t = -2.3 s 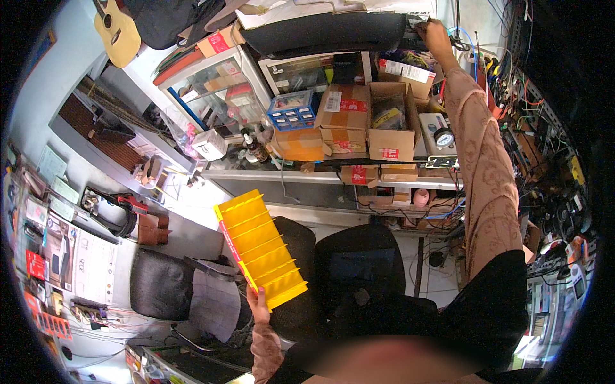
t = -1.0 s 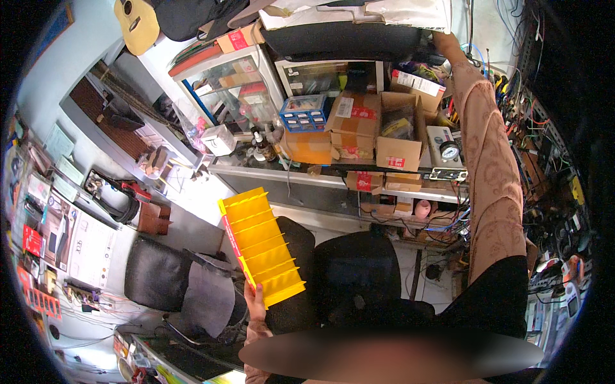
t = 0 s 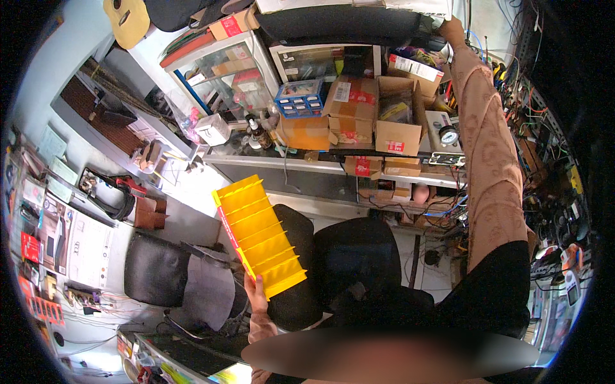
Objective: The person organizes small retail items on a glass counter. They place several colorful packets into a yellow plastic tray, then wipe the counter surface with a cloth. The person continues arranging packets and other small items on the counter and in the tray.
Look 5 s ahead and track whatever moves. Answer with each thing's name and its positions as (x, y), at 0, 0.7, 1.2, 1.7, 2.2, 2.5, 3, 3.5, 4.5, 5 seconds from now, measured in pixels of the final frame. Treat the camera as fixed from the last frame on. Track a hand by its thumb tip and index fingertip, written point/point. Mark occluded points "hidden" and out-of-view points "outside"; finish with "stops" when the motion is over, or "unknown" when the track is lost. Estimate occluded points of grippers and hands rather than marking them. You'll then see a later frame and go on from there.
yellow slotted plastic display tray: (258, 237) (259, 236) (259, 236) (297, 226) (324, 224) (323, 229) (322, 237) (267, 265) (256, 261) (202, 294)
small plastic packet of cotton swabs: hidden hidden (451, 27) (362, 192) (328, 261) (327, 264) (410, 171) (432, 30) hidden hidden
cotton swab: hidden hidden hidden hidden hidden (405, 246) hidden hidden hidden (260, 234)
left hand: (258, 276)/(253, 266) (258, 274)/(253, 265) (257, 275)/(252, 265) (288, 265)/(288, 253) (319, 268)/(320, 265) (316, 269)/(318, 263) (321, 280)/(305, 255) (278, 309)/(255, 291) (259, 310)/(242, 290) (231, 349)/(201, 332)
right hand: (440, 20)/(441, 20) (446, 31)/(450, 30) (462, 27)/(462, 29) (387, 191)/(383, 183) (357, 259)/(354, 256) (400, 219)/(397, 219) (434, 179)/(433, 174) (447, 41)/(445, 37) (409, 121)/(403, 116) (263, 231)/(260, 229)

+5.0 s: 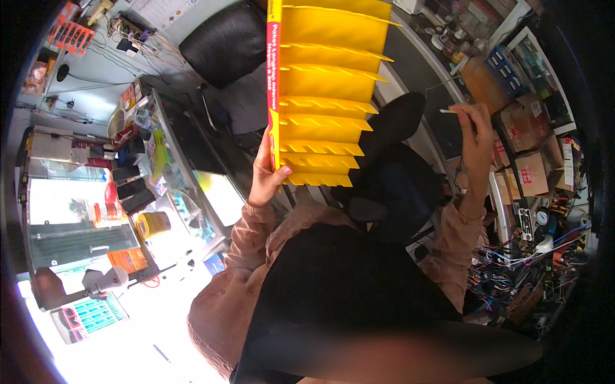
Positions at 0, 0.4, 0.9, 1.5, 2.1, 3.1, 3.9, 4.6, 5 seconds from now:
yellow slotted plastic display tray: (325, 91) (241, 73) (184, 81) (156, 107) (152, 133) (148, 209) (148, 196) (144, 188) (140, 197)
cotton swab: (451, 111) (270, 41) (190, 53) (155, 82) hidden (119, 173) (112, 158) (98, 163) (116, 149)
left hand: (293, 167)/(271, 123) (226, 148)/(209, 118) (185, 143)/(165, 125) (175, 151)/(149, 149) (182, 163)/(155, 165) (187, 215)/(169, 235) (185, 205)/(166, 222) (181, 198)/(159, 214) (176, 197)/(156, 219)
right hand: (458, 113)/(455, 108) (288, 36)/(277, 32) (190, 53)/(193, 48) (155, 82)/(157, 80) (138, 113)/(139, 115) (117, 172)/(118, 171) (112, 153)/(112, 154) (98, 156)/(97, 154) (115, 142)/(116, 142)

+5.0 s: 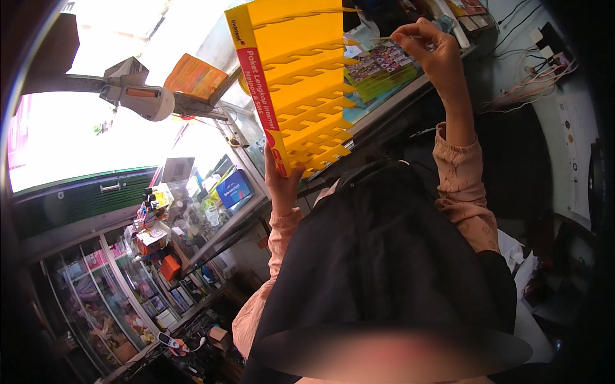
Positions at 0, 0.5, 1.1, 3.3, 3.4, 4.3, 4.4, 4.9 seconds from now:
yellow slotted plastic display tray: (298, 84) (310, 79) (327, 75) (304, 81) (303, 82) (321, 85) (321, 85) (327, 82)
cotton swab: (382, 39) (362, 47) hidden (356, 48) (361, 50) (351, 72) (353, 71) (359, 67)
left hand: (305, 165)/(266, 140) (314, 160)/(278, 134) (314, 153)/(285, 128) (313, 154)/(275, 130) (312, 156)/(273, 132) (320, 158)/(284, 130) stops
right hand: (397, 39)/(396, 38) (365, 51)/(367, 51) (348, 59)/(348, 54) (354, 50)/(356, 43) (372, 56)/(373, 50) (353, 75)/(354, 69) (344, 82)/(349, 75) (350, 79)/(356, 74)

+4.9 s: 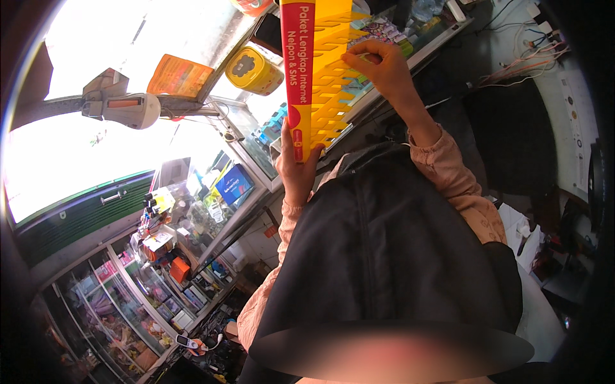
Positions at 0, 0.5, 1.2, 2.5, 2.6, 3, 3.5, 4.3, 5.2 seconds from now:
yellow slotted plastic display tray: (319, 65) (293, 75) (301, 73) (297, 74) (296, 73) (300, 68) (287, 74) (279, 77) (299, 84)
cotton swab: (352, 47) (359, 42) (303, 38) (328, 56) (322, 58) (296, 81) (346, 60) (327, 81) (329, 63)
left hand: (320, 146)/(281, 120) (309, 145)/(264, 124) (316, 139)/(275, 116) (309, 136)/(266, 115) (310, 137)/(266, 115) (313, 139)/(268, 115) (302, 143)/(258, 122) (300, 139)/(253, 119) (304, 131)/(266, 112)
right hand: (344, 61)/(349, 55) (368, 41)/(367, 39) (312, 41)/(322, 40) (339, 57)/(344, 54) (335, 62)/(341, 56) (322, 85)/(309, 76) (367, 63)/(357, 54) (333, 81)/(336, 77) (346, 58)/(351, 53)

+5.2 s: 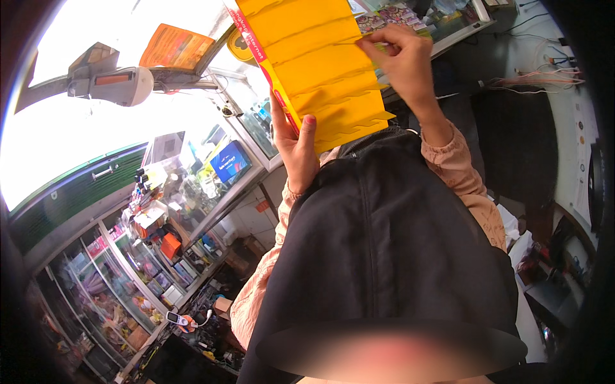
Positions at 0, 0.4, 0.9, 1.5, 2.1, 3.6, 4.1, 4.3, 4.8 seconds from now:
yellow slotted plastic display tray: (311, 62) (310, 65) (308, 67) (309, 58) (315, 48) (319, 50) (321, 51) (318, 48) (312, 40)
cotton swab: (347, 44) (382, 52) (395, 60) (365, 68) (371, 59) (380, 60) (389, 75) (387, 75) (362, 65)
left hand: (313, 114)/(272, 90) (309, 117)/(269, 91) (303, 115)/(269, 92) (313, 112)/(273, 89) (322, 104)/(278, 81) (323, 106)/(279, 81) (328, 112)/(279, 82) unknown
right hand: (367, 41)/(373, 37) (390, 50)/(394, 44) (408, 59)/(412, 55) (382, 65)/(390, 61) (378, 61)/(391, 61) (385, 64)/(391, 63) (395, 78)/(401, 76) (391, 75)/(400, 75) (371, 67)/(377, 62)

